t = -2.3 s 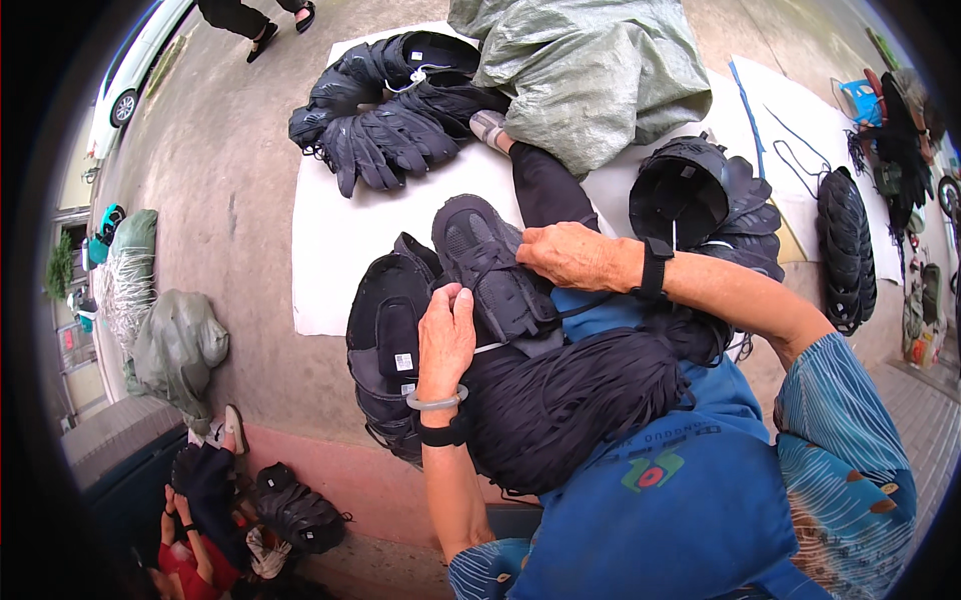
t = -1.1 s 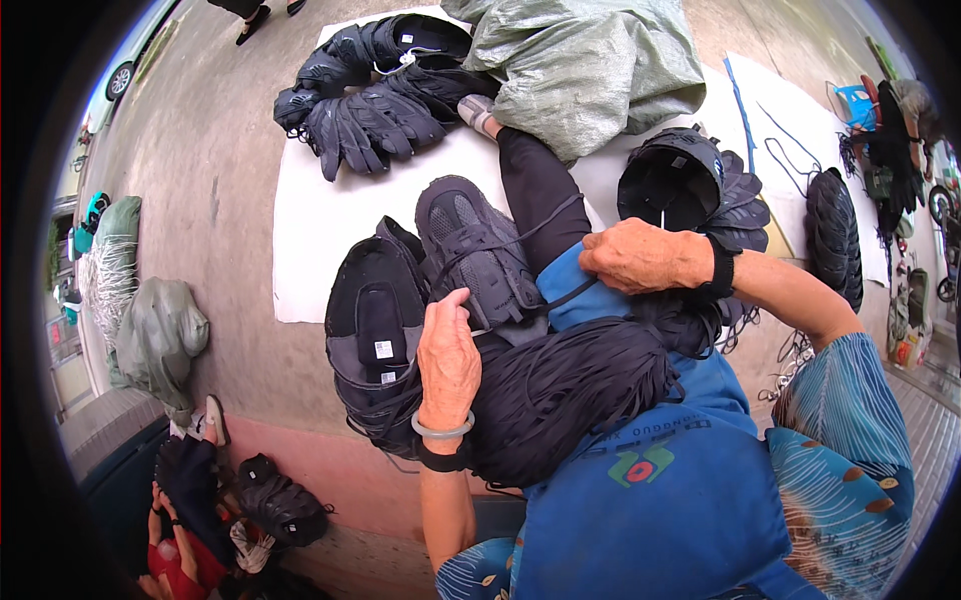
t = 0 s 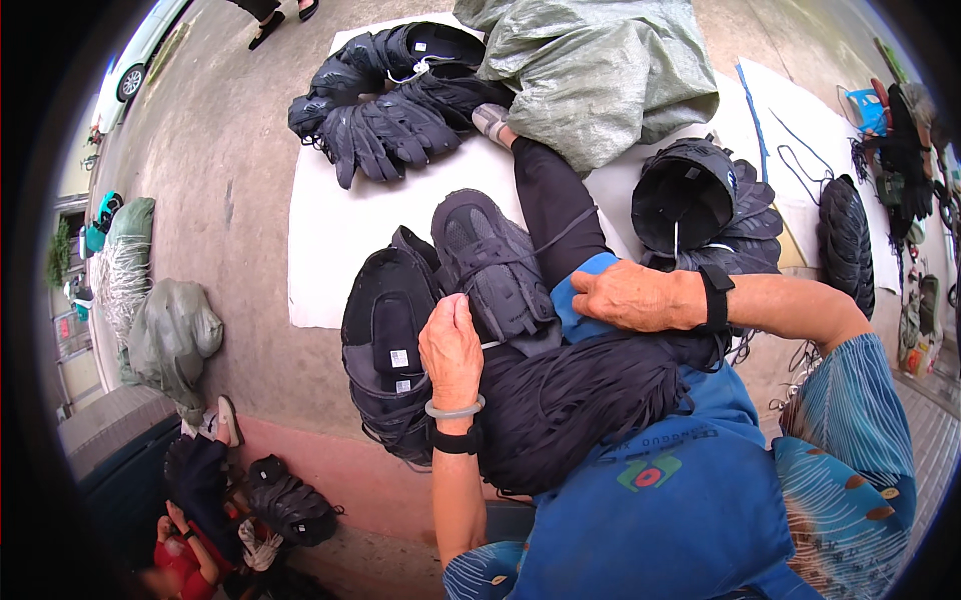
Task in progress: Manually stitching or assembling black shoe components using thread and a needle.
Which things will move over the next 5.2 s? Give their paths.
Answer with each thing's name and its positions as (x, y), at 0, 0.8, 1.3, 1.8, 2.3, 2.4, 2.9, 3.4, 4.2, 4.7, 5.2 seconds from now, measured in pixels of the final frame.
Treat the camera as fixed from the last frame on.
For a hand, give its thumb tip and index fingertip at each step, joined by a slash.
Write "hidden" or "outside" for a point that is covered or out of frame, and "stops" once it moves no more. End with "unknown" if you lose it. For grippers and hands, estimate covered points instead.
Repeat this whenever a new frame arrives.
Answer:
dark grey shoe upper: (493, 267) (491, 266) (490, 266) (488, 266) (490, 263) (488, 263) (485, 256) (488, 251) (484, 249) stops
left hand: (459, 299)/(458, 298) (451, 283)/(452, 284) (454, 283)/(454, 286) (460, 277)/(459, 282) (482, 296)/(457, 273) (489, 293)/(459, 270) (505, 278)/(471, 265) (499, 273)/(491, 268) (504, 273)/(492, 263) (508, 279)/(490, 272) (511, 273)/(495, 262)
right hand: (599, 314)/(593, 303) (526, 254)/(527, 247) (520, 251)/(523, 244) (520, 256)/(530, 258) (521, 291)/(530, 256) (520, 293)/(532, 260) (533, 273)/(530, 255) (531, 274)/(532, 259) stops

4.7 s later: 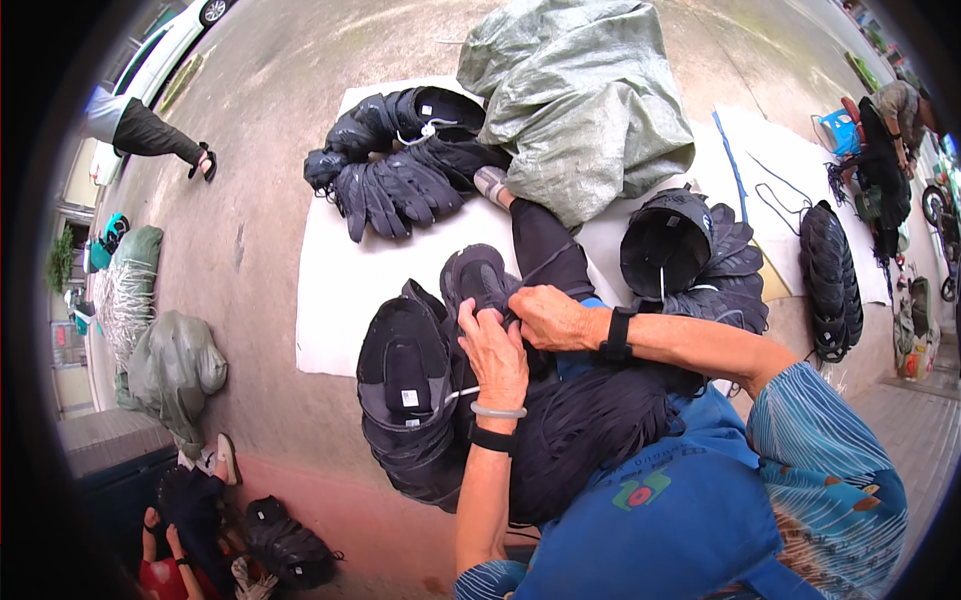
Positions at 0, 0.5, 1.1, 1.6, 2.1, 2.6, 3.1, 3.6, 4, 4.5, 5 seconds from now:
dark grey shoelace: (503, 303) (504, 304) (486, 305) (477, 318) (491, 310) (487, 301) (489, 297) (485, 305) (480, 306) (478, 306) (493, 318)
left hand: (512, 325)/(496, 318) (513, 319)/(500, 310) (495, 327)/(490, 323) (494, 334)/(472, 317) (496, 325)/(480, 312) (496, 321)/(487, 312) (493, 315)/(485, 305) (484, 320)/(476, 312) (477, 322)/(467, 306) (476, 321)/(465, 305) (481, 325)/(469, 313)
right hand: (524, 324)/(524, 315) (527, 320)/(527, 311) (512, 330)/(503, 320) (495, 362)/(485, 353) (502, 317)/(502, 307) (490, 313)/(497, 301) (490, 308)/(497, 298) (486, 318)/(498, 307) (486, 321)/(492, 311) (482, 314)/(491, 309) (528, 345)/(528, 338)

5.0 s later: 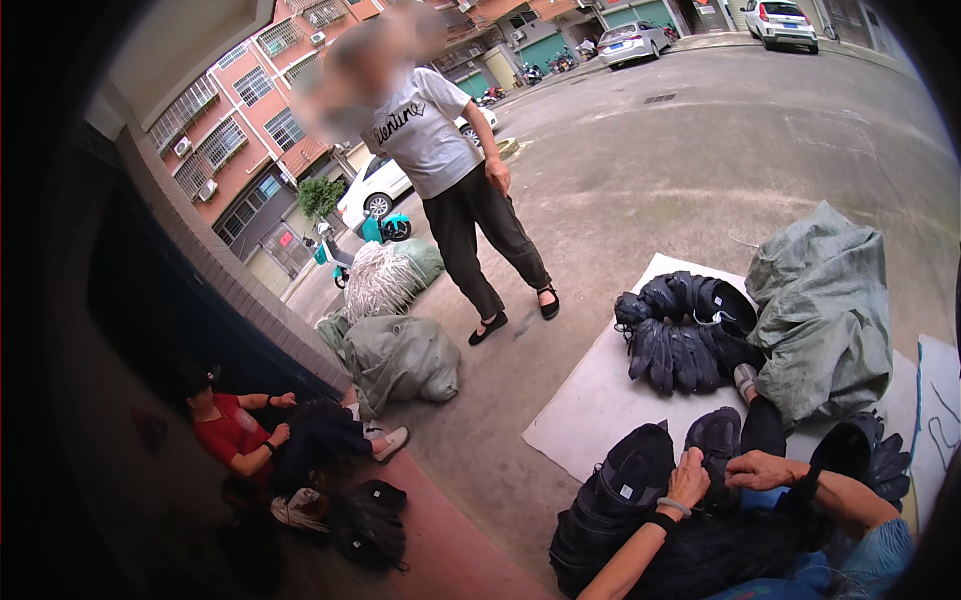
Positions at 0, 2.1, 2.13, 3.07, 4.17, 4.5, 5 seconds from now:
left hand: (701, 467)/(699, 455) (698, 494)/(688, 491) (698, 493)/(688, 490) (702, 470)/(699, 459) (701, 458)/(701, 463) (699, 459)/(696, 463) (716, 450)/(701, 452)
right hand: (733, 480)/(733, 479) (765, 476)/(764, 472) (760, 479)/(758, 476) (742, 502)/(744, 500) (731, 488)/(735, 479) (743, 473)/(750, 462) (739, 479)/(742, 483)

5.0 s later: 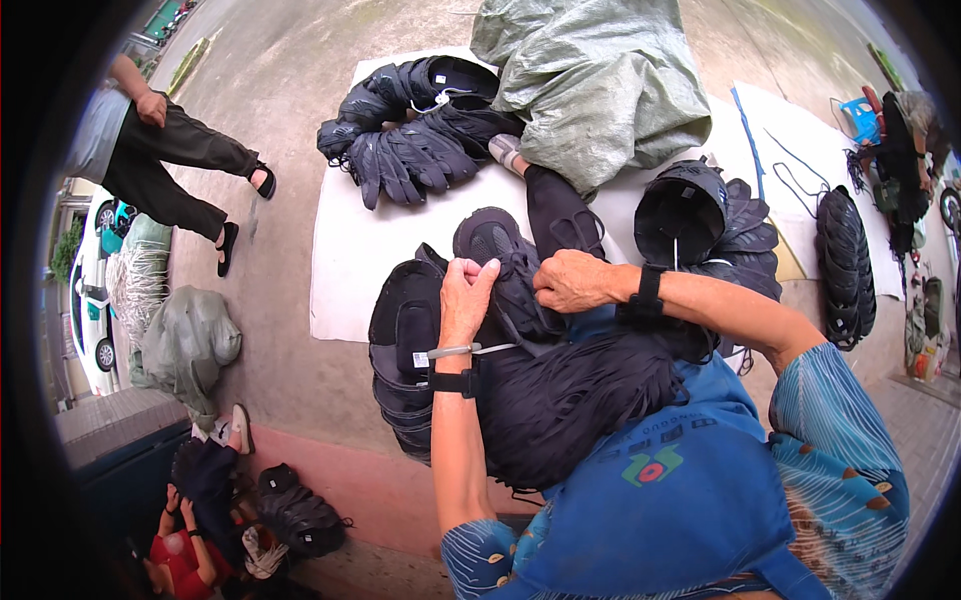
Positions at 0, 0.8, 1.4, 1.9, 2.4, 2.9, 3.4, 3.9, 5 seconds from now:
dark grey shoe upper: (510, 274) (509, 277) (509, 278) (508, 271) (489, 263) (491, 262) (499, 271) stops
dark grey shoelace: (518, 270) (507, 272) (506, 273) (524, 267) (507, 259) (501, 259) (504, 264) (502, 266) (496, 275)
left hand: (497, 266)/(480, 274) (494, 286)/(482, 281) (494, 285)/(487, 282) (504, 253)/(459, 239) (536, 316)/(516, 285) (528, 317)/(516, 291) (518, 335)/(508, 315) (508, 331)/(498, 331) (488, 296)/(480, 296)
right hand: (547, 293)/(554, 293) (529, 282)/(529, 264) (525, 264)/(527, 261) (534, 296)/(548, 268) (536, 269)/(541, 252) (526, 265)/(538, 260) (536, 277)/(545, 265) (547, 276)/(555, 272) (518, 290)/(524, 289)

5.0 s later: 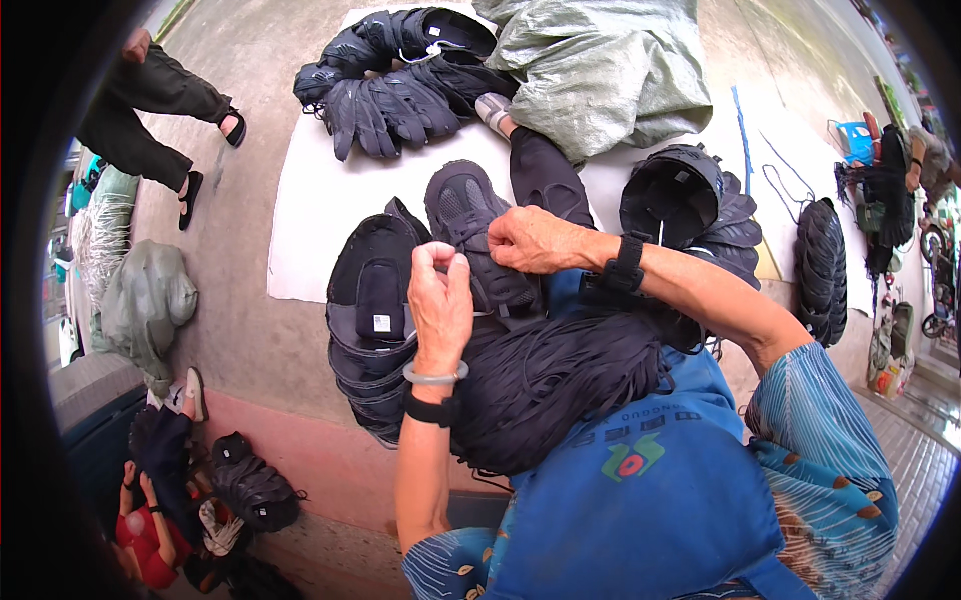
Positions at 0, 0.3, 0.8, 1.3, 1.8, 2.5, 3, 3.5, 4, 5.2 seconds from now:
dark grey shoelace: (476, 235) (479, 233) (495, 239) (498, 241) (501, 236) (491, 236) (493, 234) (487, 269) (475, 273) (545, 283)
left hand: (466, 258)/(456, 258) (456, 244)/(451, 248) (466, 195)/(419, 192) (458, 203)/(411, 207) (468, 214)/(417, 210) (507, 296)/(501, 269) (493, 295)/(503, 252) (504, 305)/(509, 270) (446, 245)/(484, 259) (524, 308)/(517, 334)
right hand: (498, 255)/(504, 255) (502, 274)/(509, 275) (528, 287)/(540, 268) (525, 265)/(530, 269) (471, 322)/(470, 316) (535, 284)/(538, 272) (535, 290)/(540, 278) (537, 299)/(542, 286) (519, 330)/(521, 317) (703, 312)/(653, 328)

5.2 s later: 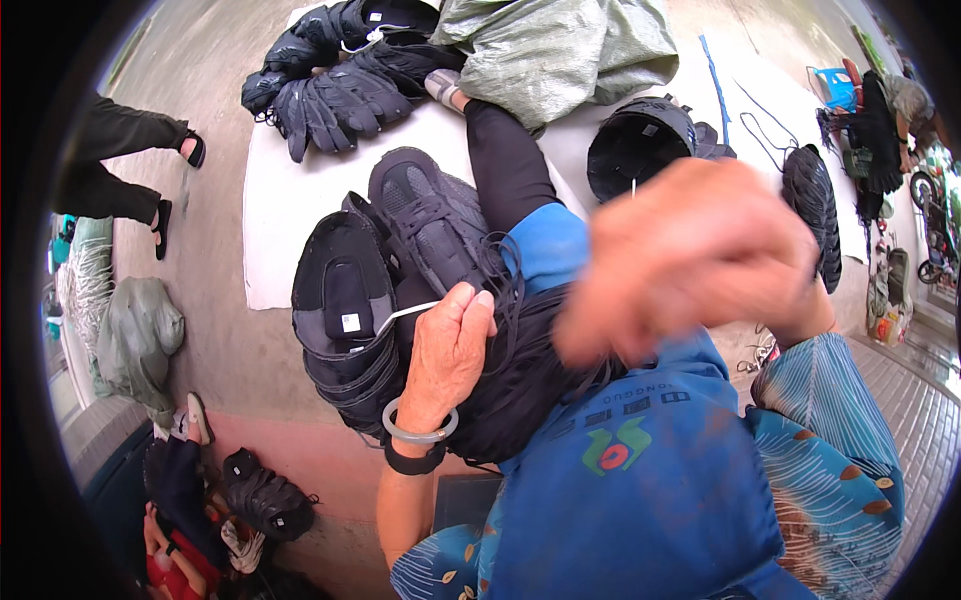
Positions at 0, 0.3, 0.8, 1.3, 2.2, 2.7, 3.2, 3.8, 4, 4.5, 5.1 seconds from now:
dark grey shoelace: (483, 273) (459, 263) (435, 229) (447, 223) (421, 241) (453, 229) (434, 232) stops
left hand: (480, 295)/(478, 322) (507, 300)/(511, 336) (262, 418)/(271, 416) (243, 565)/(238, 558) (410, 263)/(412, 274) (395, 259)/(393, 264) (404, 279)/(409, 278) (403, 265)/(411, 270) (398, 259)/(402, 260) (403, 255)/(398, 257) (407, 253)/(396, 255)
right hand: (652, 306)/(587, 331) (451, 260)/(457, 288) (527, 193)/(544, 207) (574, 175)/(581, 180) (461, 240)/(450, 228) (553, 230)/(545, 217) (501, 242)/(504, 232) (475, 200)/(481, 195) (487, 176)/(490, 173) (493, 226)/(505, 218) (472, 216)/(477, 206)

